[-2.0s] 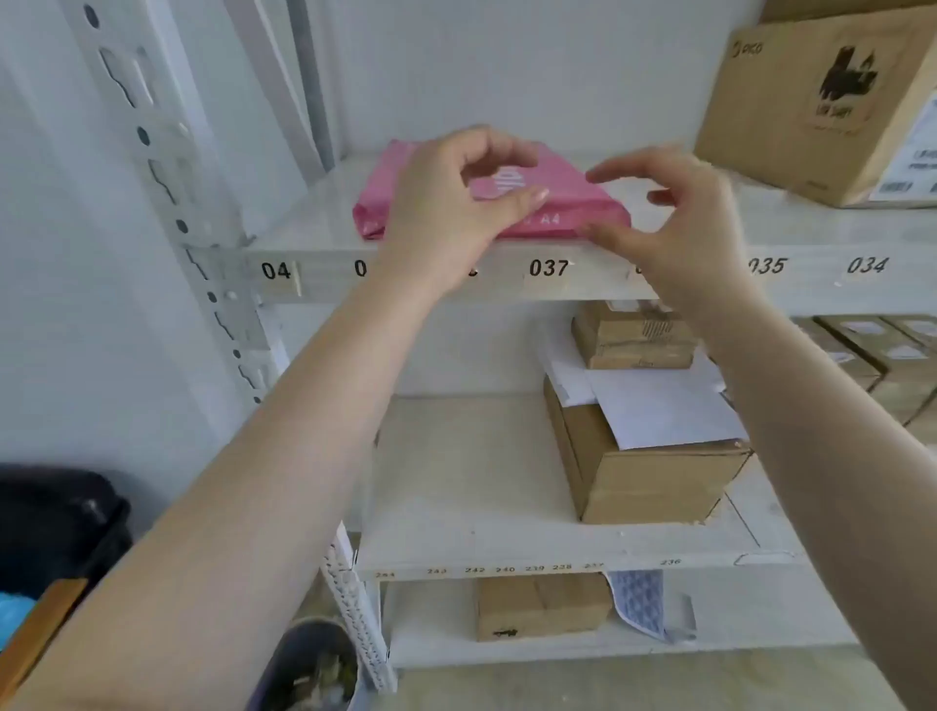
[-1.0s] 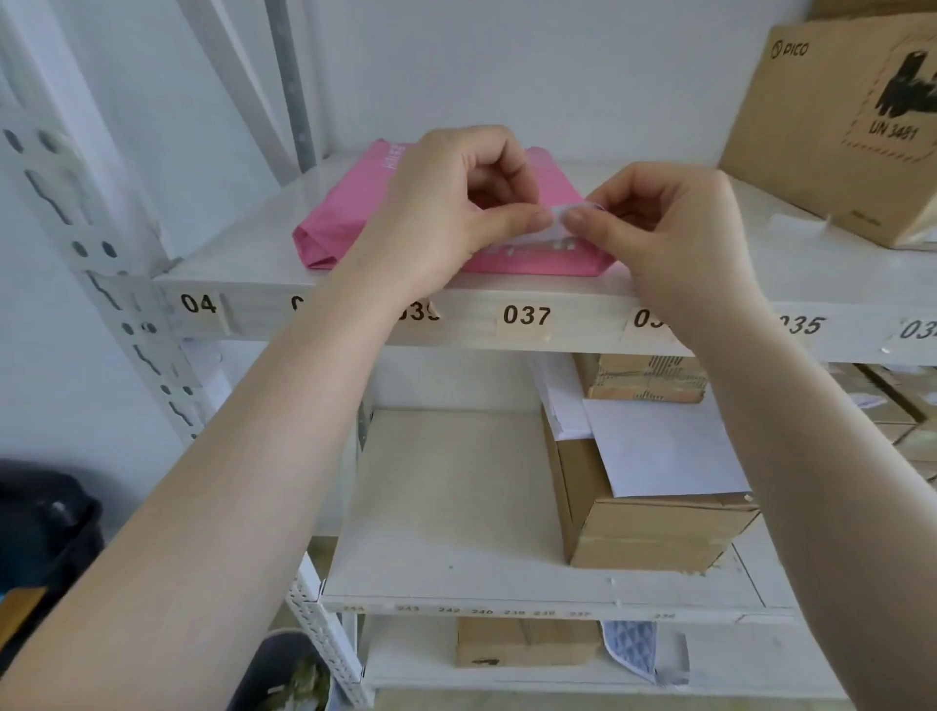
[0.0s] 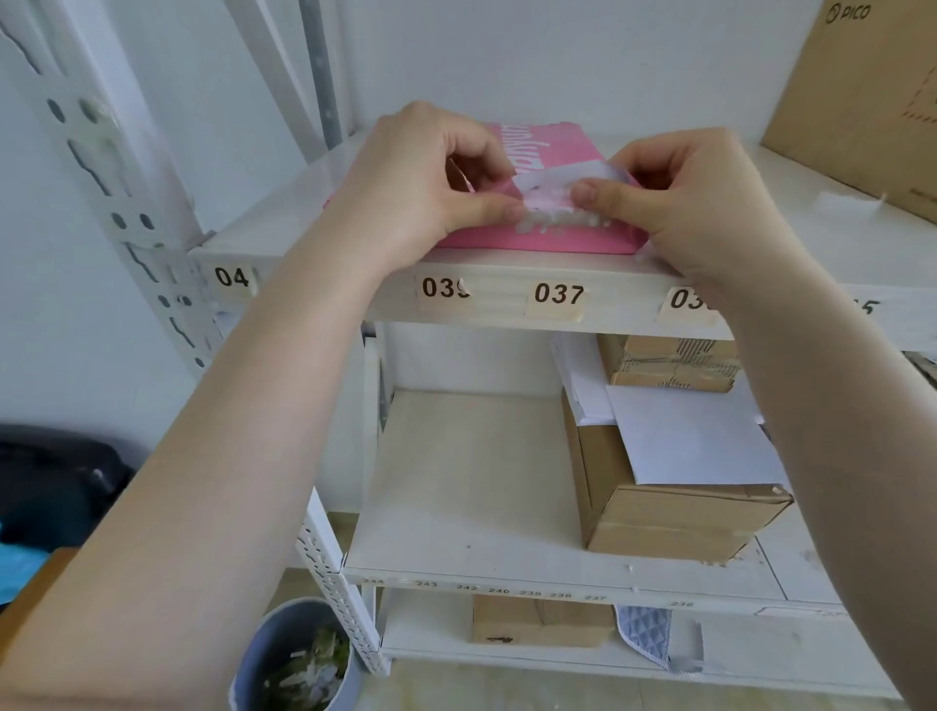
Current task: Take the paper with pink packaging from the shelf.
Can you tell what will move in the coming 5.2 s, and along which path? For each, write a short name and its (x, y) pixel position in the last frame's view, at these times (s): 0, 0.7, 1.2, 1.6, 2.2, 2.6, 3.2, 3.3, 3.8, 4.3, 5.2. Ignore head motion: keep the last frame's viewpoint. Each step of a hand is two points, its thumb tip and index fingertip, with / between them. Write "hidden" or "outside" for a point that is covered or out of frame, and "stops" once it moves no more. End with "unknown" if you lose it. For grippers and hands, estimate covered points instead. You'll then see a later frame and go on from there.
pink paper ream package: (490, 188) (490, 185) (490, 187) (467, 183) (458, 185) (459, 182) (473, 181) (474, 182) (493, 175) (496, 176) (490, 189)
stack of white paper sheets: hidden hidden hidden hidden hidden (497, 233) (497, 233) (497, 233) (513, 213) (502, 209) (497, 263)
left hand: (533, 215)/(513, 193) (565, 217)/(559, 193) (542, 210)/(526, 194) (459, 237)/(433, 196) (442, 166)/(426, 174) (446, 252)/(429, 177) (489, 221)/(461, 211) (482, 242)/(458, 208) (499, 234)/(495, 199) (506, 195)/(498, 191) (489, 320)/(471, 331)
right hand: (566, 185)/(585, 202) (554, 193)/(559, 199) (527, 231)/(556, 207) (478, 216)/(484, 184) (434, 179)/(455, 178) (441, 185)/(458, 180) (466, 208)/(477, 173) (484, 220)/(495, 171) (500, 162)/(531, 182) (494, 173)/(531, 188) (619, 294)/(594, 335)

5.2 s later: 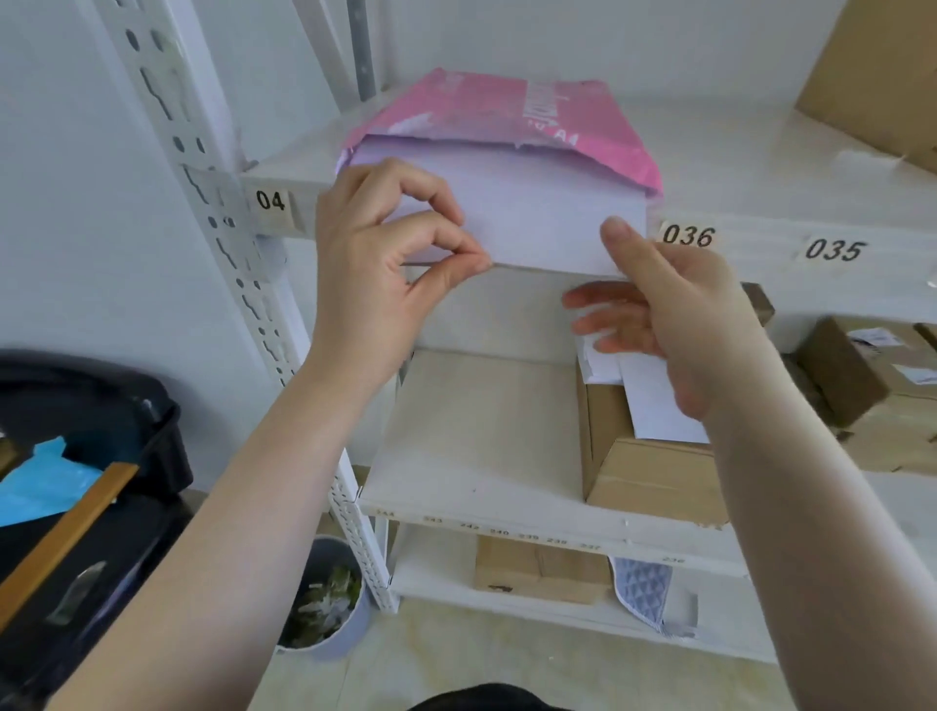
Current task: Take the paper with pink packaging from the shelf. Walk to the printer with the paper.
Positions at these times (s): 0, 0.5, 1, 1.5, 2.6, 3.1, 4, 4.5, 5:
stack of white paper sheets: (498, 183) (485, 284) (454, 418) outside hidden hidden hidden hidden hidden
left hand: (488, 235)/(473, 249) (415, 316)/(341, 265) (374, 491)/(375, 461) outside unknown
right hand: (607, 217)/(587, 262) (565, 326)/(549, 330) (529, 493)/(516, 481) outside unknown

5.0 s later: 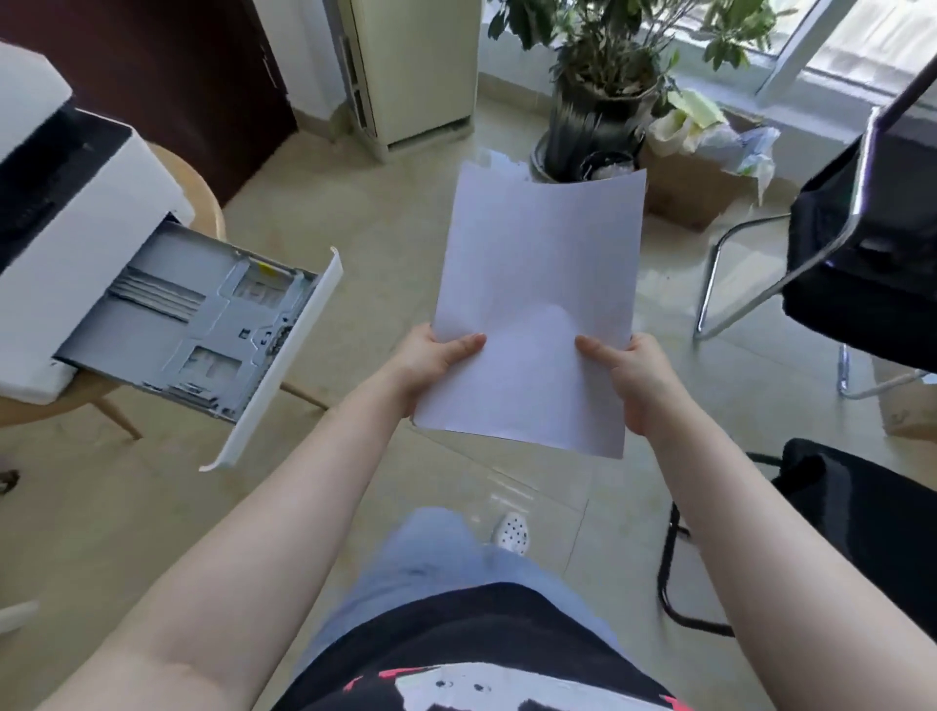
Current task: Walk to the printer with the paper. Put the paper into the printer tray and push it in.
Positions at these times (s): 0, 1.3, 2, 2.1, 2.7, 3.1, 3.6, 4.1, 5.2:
stack of white paper sheets: (536, 311) (313, 116) (216, 287) (205, 294) (186, 303) stops
left hand: (486, 339)/(485, 339) (307, 118)/(306, 166) (217, 314)/(229, 326) (201, 320)/(215, 337) (171, 328)/(178, 356) (174, 333)/(179, 368) (181, 336)/(184, 364) (194, 356)/(158, 376) (259, 351)/(135, 374)
right hand: (575, 339)/(572, 339) (348, 113)/(352, 114) (253, 261)/(266, 268) (243, 269)/(253, 271) (221, 278)/(227, 277) (224, 283)/(235, 283) (227, 281)/(231, 278) (232, 276)/(233, 253) (275, 319)/(247, 240)

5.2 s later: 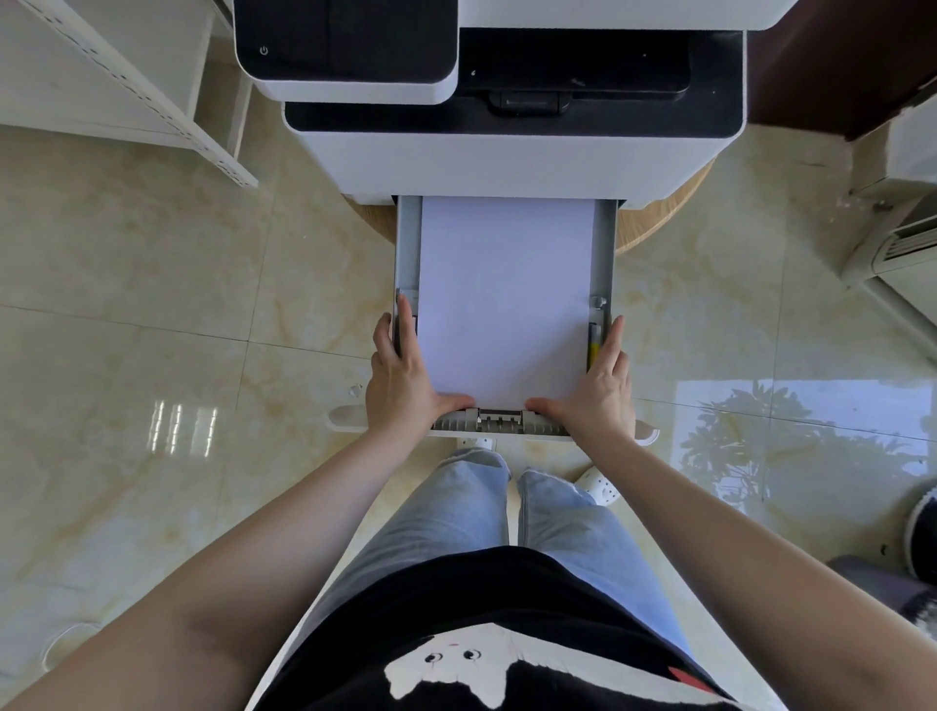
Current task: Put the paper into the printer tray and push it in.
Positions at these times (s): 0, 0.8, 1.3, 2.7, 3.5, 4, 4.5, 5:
left hand: (478, 406)/(398, 298) (455, 308)/(416, 280) (438, 277)/(418, 244) (407, 348)/(400, 344) (410, 344)/(405, 344) (410, 354)/(403, 345) (429, 372)/(380, 346) (451, 397)/(382, 342)
right hand: (526, 404)/(626, 319) (548, 315)/(587, 269) (559, 295)/(588, 254) (593, 363)/(594, 358) (593, 358)/(590, 363) (581, 370)/(590, 360) (568, 382)/(592, 367) (540, 405)/(594, 368)

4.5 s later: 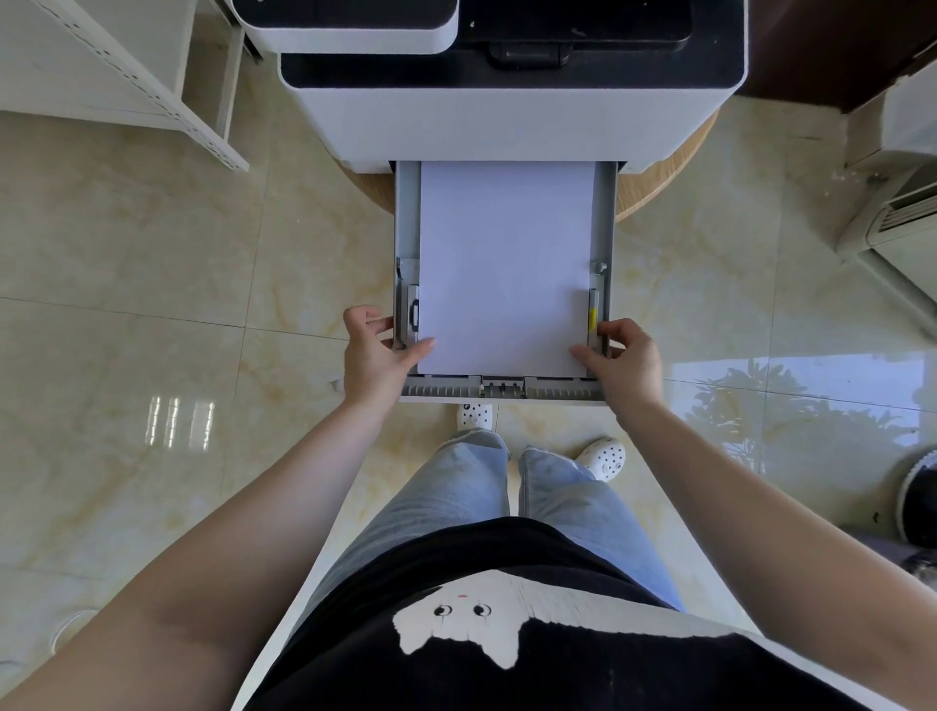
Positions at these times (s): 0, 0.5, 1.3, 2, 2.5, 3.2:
stack of white paper sheets: (505, 265) (505, 265) (505, 265) (508, 213) (508, 180) hidden
gray printer paper tray with white front: (505, 279) (505, 279) (504, 280) (506, 236) (507, 197) (507, 161)
left hand: (433, 339)/(383, 315) (454, 365)/(384, 313) (467, 403)/(473, 408) (467, 324)/(467, 331) (478, 238)/(467, 254) (478, 154)/(470, 193)
right hand: (571, 346)/(594, 331) (544, 371)/(597, 333) (554, 410)/(553, 404) (560, 334)/(558, 330) (557, 233)/(556, 242) (557, 151)/(560, 194)

